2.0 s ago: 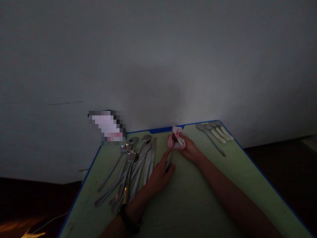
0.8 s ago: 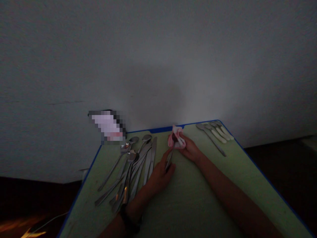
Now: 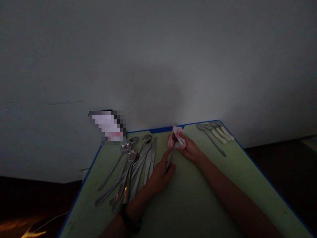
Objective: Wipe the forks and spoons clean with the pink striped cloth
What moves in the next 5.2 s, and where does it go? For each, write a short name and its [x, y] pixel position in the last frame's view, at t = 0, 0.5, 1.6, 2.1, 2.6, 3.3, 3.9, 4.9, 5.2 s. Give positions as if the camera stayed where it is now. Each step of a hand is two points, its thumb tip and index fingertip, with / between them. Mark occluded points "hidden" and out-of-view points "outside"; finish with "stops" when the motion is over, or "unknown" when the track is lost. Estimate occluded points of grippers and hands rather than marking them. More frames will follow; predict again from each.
left hand: [174, 165]/[172, 150] [174, 165]/[172, 150] [174, 165]/[173, 150] [174, 164]/[173, 150] [173, 163]/[173, 150] [172, 161]/[174, 155] [175, 164]/[176, 159] stops
right hand: [180, 133]/[175, 134] [182, 131]/[174, 133] [184, 130]/[176, 131] [182, 132]/[175, 133] [177, 138]/[176, 138] [176, 138]/[171, 138] [176, 139]/[173, 138] [178, 140]/[173, 142] [183, 133]/[178, 133]

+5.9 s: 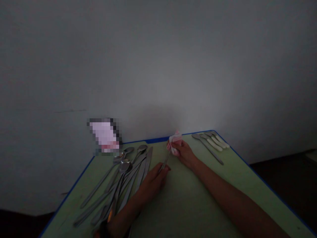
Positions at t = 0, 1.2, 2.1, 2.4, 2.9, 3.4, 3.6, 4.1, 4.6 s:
long metal spoon: [166, 159] [169, 164] [169, 162] [168, 161] [169, 161] stops
left hand: [167, 168]/[170, 172] [170, 174]/[167, 189] [170, 172]/[168, 187] [168, 168]/[172, 174] [169, 169]/[173, 177] [169, 178]/[166, 195] [169, 176]/[166, 195] [169, 173]/[166, 192] [168, 178]/[161, 196]
right hand: [173, 145]/[172, 144] [175, 140]/[172, 142] [175, 140]/[171, 142] [174, 141]/[171, 141] [176, 139]/[174, 141] unknown

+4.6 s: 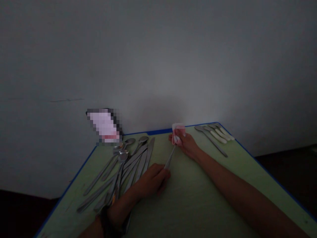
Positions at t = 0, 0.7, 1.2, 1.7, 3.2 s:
left hand: [169, 170]/[162, 187] [169, 169]/[163, 186] [170, 168]/[163, 186] [169, 161]/[168, 177] [172, 165]/[168, 183]

